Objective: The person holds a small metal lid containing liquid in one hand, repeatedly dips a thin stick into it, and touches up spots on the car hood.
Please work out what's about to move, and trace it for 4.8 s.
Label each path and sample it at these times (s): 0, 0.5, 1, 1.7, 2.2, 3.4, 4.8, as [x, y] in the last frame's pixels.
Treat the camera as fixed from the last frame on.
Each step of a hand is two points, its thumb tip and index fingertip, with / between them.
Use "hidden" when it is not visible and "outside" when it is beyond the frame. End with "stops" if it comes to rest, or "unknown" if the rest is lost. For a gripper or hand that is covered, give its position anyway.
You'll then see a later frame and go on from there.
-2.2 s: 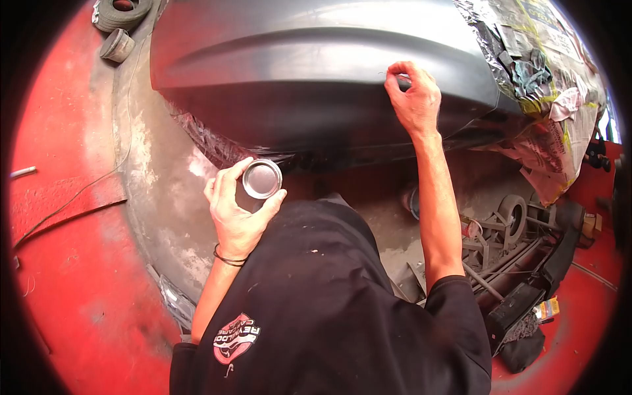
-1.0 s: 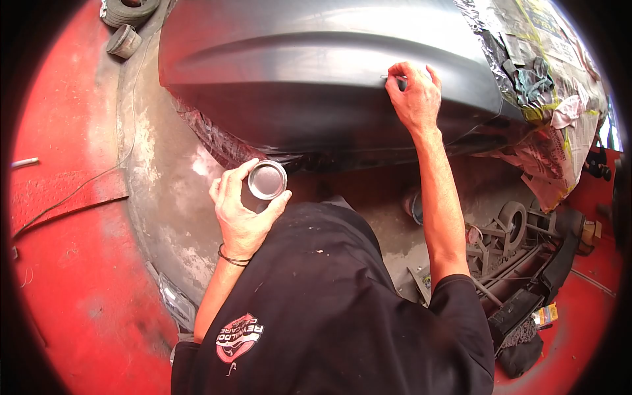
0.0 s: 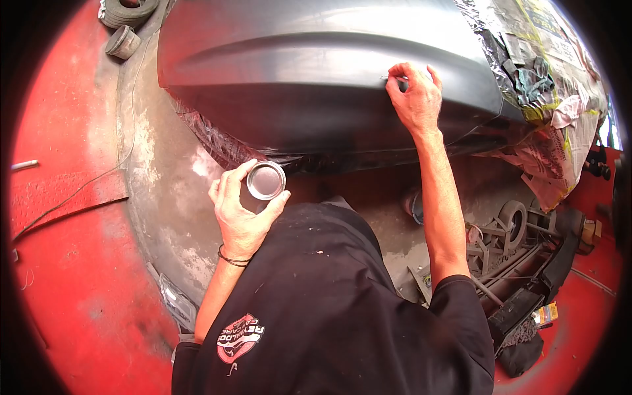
small round metal lid: [266, 181] [269, 177] [273, 174] [289, 170] [285, 170] [269, 177] [269, 172]
thin touch-up stick: [394, 78] [407, 77] [351, 156] [310, 165] [312, 154] [386, 49] [385, 49]
right hand: [391, 77]/[391, 71] [401, 76]/[402, 72] [345, 156]/[346, 151] [312, 161]/[308, 161] [318, 153]/[313, 152] [381, 50]/[382, 41] [380, 49]/[381, 42]

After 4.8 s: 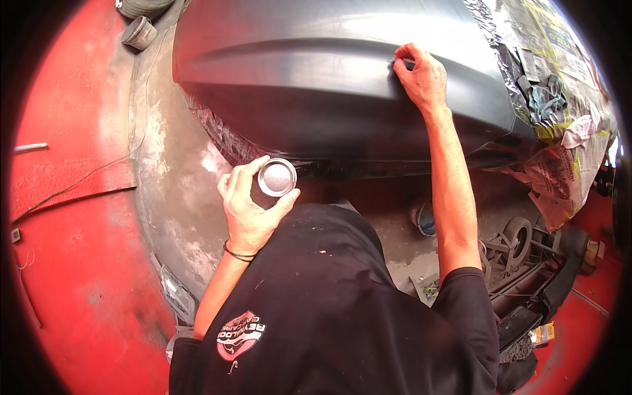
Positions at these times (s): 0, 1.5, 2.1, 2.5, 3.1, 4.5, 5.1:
small round metal lid: [278, 178] hidden [312, 243] [367, 257] [420, 223] [412, 183] [413, 198]
thin touch-up stick: [401, 59] hidden hidden hidden [465, 193] [459, 174] [460, 56]
left hand: [294, 193]/[267, 160] [295, 218]/[269, 198] [331, 245]/[297, 235] [380, 255]/[356, 252] [428, 222]/[411, 214] [424, 182]/[404, 178] [422, 195]/[401, 196]
right hand: [396, 60]/[397, 52] [39, 255]/[31, 245] [276, 189]/[267, 181] [383, 232]/[383, 229] [463, 194]/[469, 192] [452, 179]/[460, 182] [460, 57]/[457, 49]

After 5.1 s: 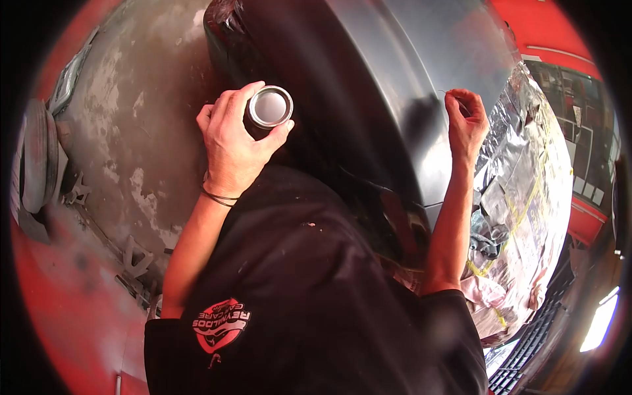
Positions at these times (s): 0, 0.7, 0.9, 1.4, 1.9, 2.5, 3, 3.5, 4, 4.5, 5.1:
small round metal lid: [271, 107] [276, 113] [277, 112] [280, 111] [282, 112] [286, 113] [296, 118] [291, 114] [283, 102] [273, 96] [260, 107]
thin touch-up stick: [449, 97] [445, 98] [445, 98] [445, 98] [445, 98] [411, 142] [329, 119] [325, 116] [346, 114] [413, 75] [415, 115]
right hand: [448, 96]/[452, 90] [442, 95]/[445, 90] [442, 95]/[444, 90] [441, 94]/[444, 90] [442, 95]/[445, 90] [406, 140]/[413, 133] [329, 124]/[330, 114] [332, 123]/[330, 110] [348, 119]/[352, 105] [406, 76]/[410, 68] [409, 113]/[414, 106]

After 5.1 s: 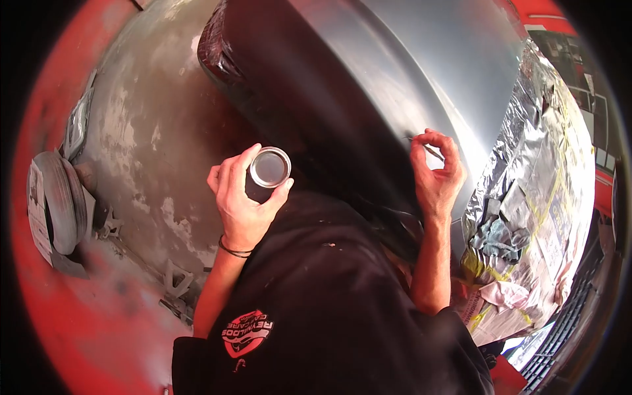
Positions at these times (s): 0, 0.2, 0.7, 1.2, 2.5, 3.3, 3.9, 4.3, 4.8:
small round metal lid: [270, 168] [273, 169] [259, 136] [236, 64] [197, 85] [200, 60] [196, 56] [194, 55] [191, 53]
thin touch-up stick: [424, 146] [426, 152] [391, 177] [361, 156] [378, 111] [365, 84] [365, 82] [365, 83] [371, 90]
left hand: [282, 179]/[258, 145] [287, 182]/[262, 147] [273, 154]/[253, 110] [238, 87]/[243, 40] [199, 108]/[205, 63] [197, 82]/[209, 40] [196, 78]/[205, 36] [194, 76]/[204, 34] [191, 75]/[200, 32]
right hand: [418, 144]/[421, 137] [419, 152]/[424, 145] [388, 175]/[393, 170] [357, 152]/[366, 149] [377, 100]/[385, 101] [362, 76]/[370, 76] [362, 75]/[370, 75] [363, 75]/[370, 75] [369, 82]/[378, 82]

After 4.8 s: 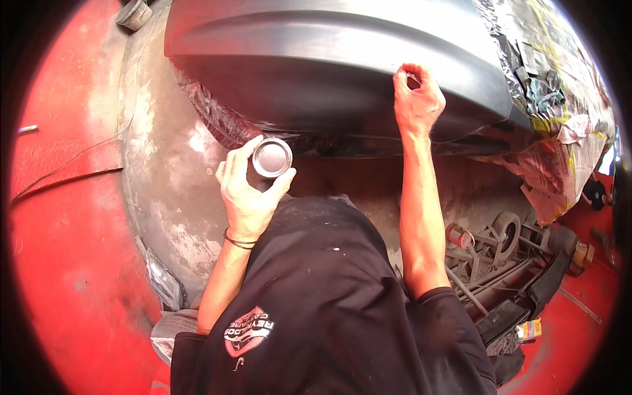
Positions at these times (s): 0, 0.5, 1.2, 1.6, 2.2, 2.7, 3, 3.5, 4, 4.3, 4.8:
small round metal lid: [272, 158] [273, 157] [275, 153] [275, 152] [277, 152] [288, 152] [301, 155] [320, 158] [333, 180] [329, 190] [330, 170]
thin touch-up stick: [407, 75] [410, 78] [407, 76] [408, 76] [409, 79] [382, 145] [378, 151] [390, 151] [391, 162] [393, 166] [438, 121]
left hand: [288, 171]/[262, 139] [290, 170]/[262, 138] [292, 167]/[265, 133] [292, 166]/[265, 132] [293, 164]/[266, 131] [307, 166]/[277, 133] [315, 168]/[290, 138] [338, 171]/[312, 140] [347, 191]/[325, 162] [345, 200]/[320, 173] [345, 185]/[322, 150]
right hand: [401, 70]/[405, 65] [404, 74]/[408, 68] [403, 73]/[406, 68] [403, 73]/[407, 68] [403, 76]/[408, 71] [378, 146]/[383, 142] [375, 152]/[379, 148] [389, 153]/[393, 148] [390, 164]/[393, 160] [392, 167]/[397, 165] [437, 121]/[440, 120]

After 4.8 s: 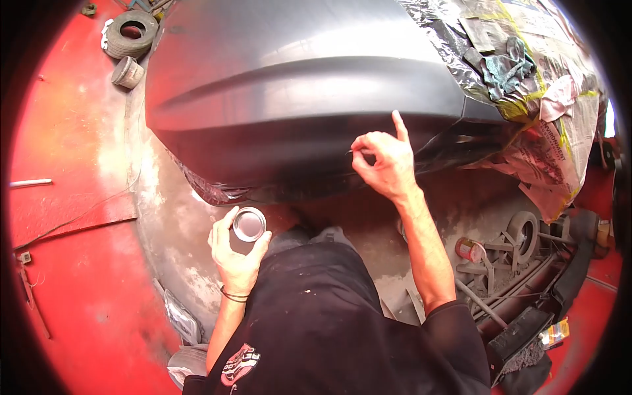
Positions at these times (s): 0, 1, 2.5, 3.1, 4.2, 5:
small round metal lid: [249, 224] [336, 221] [362, 244] [332, 276] [286, 313] [283, 265]
thin touch-up stick: [357, 151] [371, 162] [361, 215] hidden hidden hidden
left hand: [267, 235]/[237, 209] [354, 221]/[317, 211] [377, 242]/[345, 239] [349, 274]/[314, 273] [293, 330]/[264, 326] outside
right hand: [358, 151]/[358, 149] [376, 158]/[373, 158] [366, 211]/[363, 205] [344, 250]/[338, 257] [288, 308]/[295, 308] [288, 260]/[291, 261]

